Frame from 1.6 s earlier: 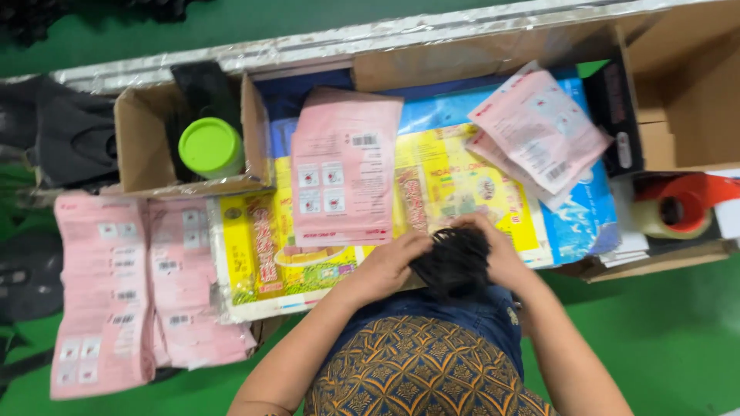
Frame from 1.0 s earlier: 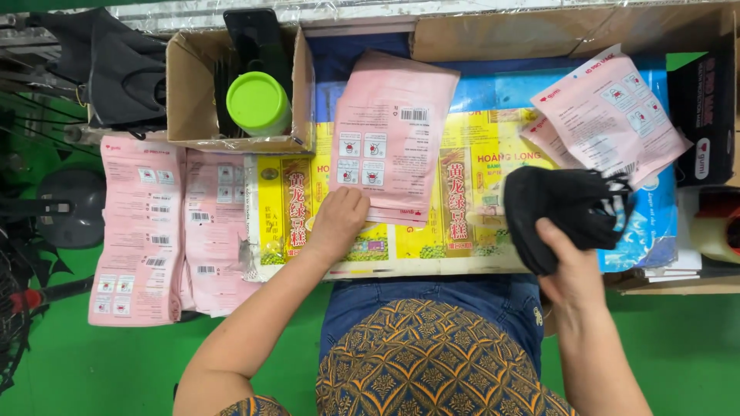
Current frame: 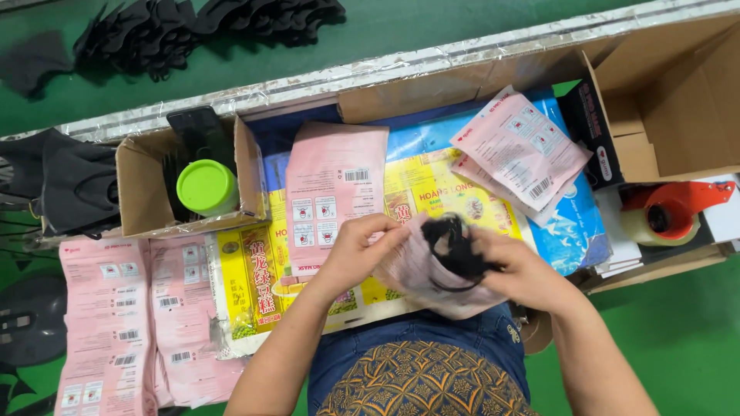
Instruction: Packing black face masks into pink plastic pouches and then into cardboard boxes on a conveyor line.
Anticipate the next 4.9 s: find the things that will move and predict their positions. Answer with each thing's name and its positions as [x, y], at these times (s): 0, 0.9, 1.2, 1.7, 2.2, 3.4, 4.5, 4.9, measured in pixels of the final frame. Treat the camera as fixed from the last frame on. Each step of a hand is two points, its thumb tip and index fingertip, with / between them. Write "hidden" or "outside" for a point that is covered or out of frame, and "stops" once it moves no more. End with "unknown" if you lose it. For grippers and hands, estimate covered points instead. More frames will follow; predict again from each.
bunch of black face masks: [272, 18] [272, 18] [272, 18] [268, 1] [448, 247] [487, 222] [472, 236] [456, 244]
pink plastic pouch: [437, 272] [409, 251] [473, 171] [524, 147] [550, 157] stops
left hand: [405, 236]/[406, 234] [391, 226]/[393, 226] [384, 130]/[374, 109] [305, 33]/outside [416, 236]/[441, 225] [409, 302]/[416, 288] [317, 281]/[321, 255] [317, 278]/[319, 262]
right hand: [475, 268]/[470, 249] [459, 227]/[458, 221] [495, 190]/[500, 160] [533, 178]/[553, 130] [451, 263]/[466, 214] [504, 234]/[503, 212] [467, 250]/[466, 232] [449, 261]/[448, 241]

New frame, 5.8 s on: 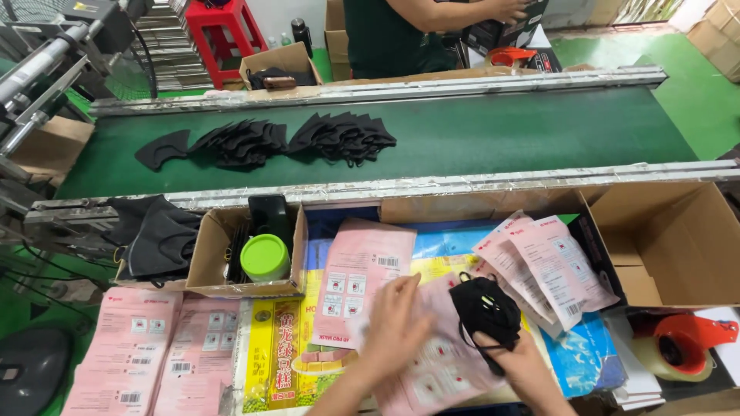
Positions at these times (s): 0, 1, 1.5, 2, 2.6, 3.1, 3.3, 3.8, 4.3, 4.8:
bunch of black face masks: [343, 136] [343, 136] [343, 136] [343, 136] [343, 136] [364, 139] [452, 257] [445, 330] [520, 318] [447, 344]
pink plastic pouch: [434, 352] [506, 334] [516, 299] [615, 258] [493, 236] [493, 236] [494, 253] [506, 274] stops
right hand: [481, 340]/[484, 319] [471, 333]/[473, 330] [511, 320]/[505, 312] [571, 278]/[595, 244] [457, 368]/[456, 346] [479, 348]/[493, 327] [474, 295]/[504, 255] [442, 353]/[466, 305] [547, 305]/[542, 308] [458, 349]/[460, 323]

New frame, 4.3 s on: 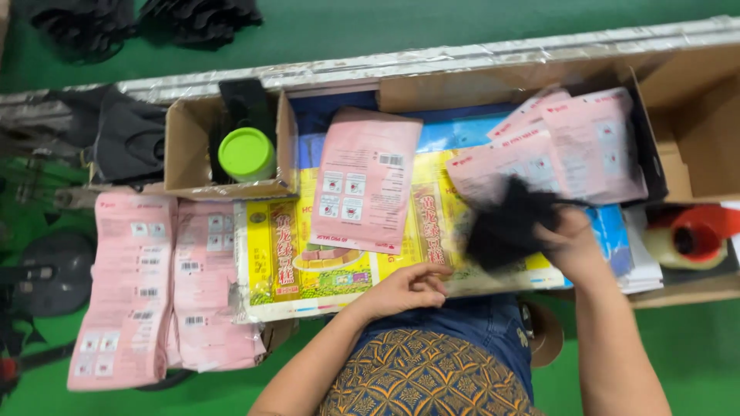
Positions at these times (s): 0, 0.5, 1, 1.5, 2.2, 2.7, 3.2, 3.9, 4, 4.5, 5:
bunch of black face masks: [511, 225] [434, 254] [522, 214] [444, 247] [461, 233] hidden hidden hidden hidden hidden hidden
pink plastic pouch: [595, 144] [595, 144] [595, 144] [595, 144] [595, 144] [595, 144] [595, 144] [577, 145] [565, 145] [521, 144] [546, 165]
pink plastic pouch: [506, 171] [506, 171] [506, 171] [506, 171] [506, 171] [506, 171] [506, 171] [442, 200] [451, 194] [447, 203] [449, 225]
pink plastic pouch: [365, 181] [365, 181] [365, 181] [356, 190] [438, 290] [425, 262] [447, 236] [398, 208] [411, 206] [409, 213] [412, 226]
filled pink plastic pouch: [526, 116] [526, 116] [526, 116] [526, 116] [526, 116] [526, 116] [526, 116] [526, 116] [526, 116] [503, 135] [510, 137]
filled pink plastic pouch: [489, 181] [489, 181] [489, 181] [489, 181] [489, 181] [489, 181] [489, 181] [489, 181] [489, 181] [504, 193] [505, 176]
left hand: [435, 303]/[445, 267] [418, 266]/[411, 235] [340, 261]/[347, 242] [369, 230]/[363, 235] [411, 228]/[408, 225] [422, 240]/[418, 237] [410, 195]/[422, 204] [395, 209]/[410, 209] [401, 207]/[418, 205] [398, 212]/[418, 207] [397, 220]/[420, 214]
right hand: [542, 213]/[536, 215] [444, 261]/[447, 236] [505, 232]/[495, 229] [435, 258]/[421, 245] [481, 266]/[474, 253] [459, 248]/[462, 216] [493, 223]/[492, 211] [580, 154]/[615, 137] [565, 154]/[610, 135] [535, 148]/[568, 117] [549, 165]/[564, 125]

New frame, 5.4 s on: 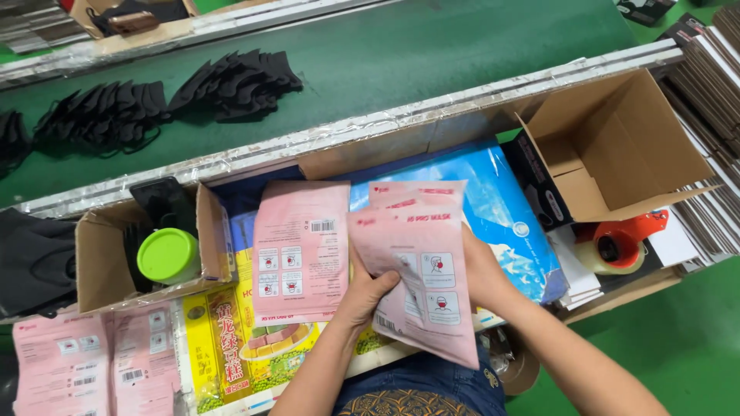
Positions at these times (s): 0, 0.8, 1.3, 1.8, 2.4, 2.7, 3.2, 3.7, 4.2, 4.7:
bunch of black face masks: [237, 86] [237, 86] [237, 86] [361, 50] [458, 268] [439, 262] [434, 274] [429, 280] [515, 294] [428, 366]
pink plastic pouch: [419, 202] [444, 242] hidden hidden hidden hidden hidden hidden hidden hidden
pink plastic pouch: [414, 220] [437, 263] hidden hidden hidden hidden hidden hidden hidden hidden
pink plastic pouch: [419, 283] [430, 278] [658, 104] [575, 172] stops
filled pink plastic pouch: [416, 191] [450, 227] hidden hidden hidden hidden hidden hidden hidden hidden
filled pink plastic pouch: [422, 185] [450, 215] hidden hidden hidden hidden hidden hidden hidden hidden
left hand: [399, 275]/[373, 235] [424, 302]/[422, 269] [331, 117]/[323, 87] [391, 65]/[384, 31] [415, 300]/[394, 208] [417, 298]/[390, 232] [425, 304]/[410, 234] [410, 312]/[393, 252] [403, 340]/[411, 300] [381, 374]/[404, 349]
right hand: [426, 266]/[434, 217] [451, 294]/[470, 246] [681, 117]/[687, 84] [581, 165]/[598, 154] [471, 289]/[469, 267] [446, 287]/[451, 257] [441, 295]/[440, 264] [464, 288]/[462, 274] [461, 279]/[464, 262] [427, 353]/[415, 330]

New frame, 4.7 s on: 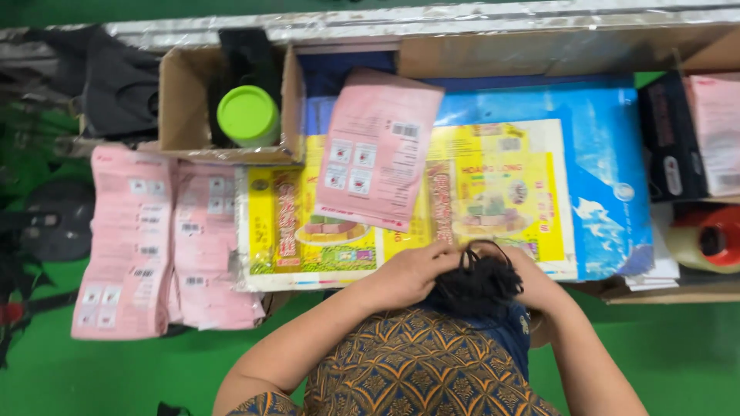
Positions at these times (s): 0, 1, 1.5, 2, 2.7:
bunch of black face masks: [476, 283] [504, 238] [466, 223] [507, 201] hidden
pink plastic pouch: [378, 150] [383, 146] [397, 171] [457, 244] [439, 238]
left hand: [433, 277]/[464, 261] [353, 221]/[351, 206] [413, 209]/[408, 206] [432, 185]/[415, 160] [448, 209]/[446, 196]
right hand: [478, 272]/[471, 247] [492, 248]/[486, 236] [449, 235]/[442, 221] [506, 232]/[506, 210] [462, 223]/[466, 191]

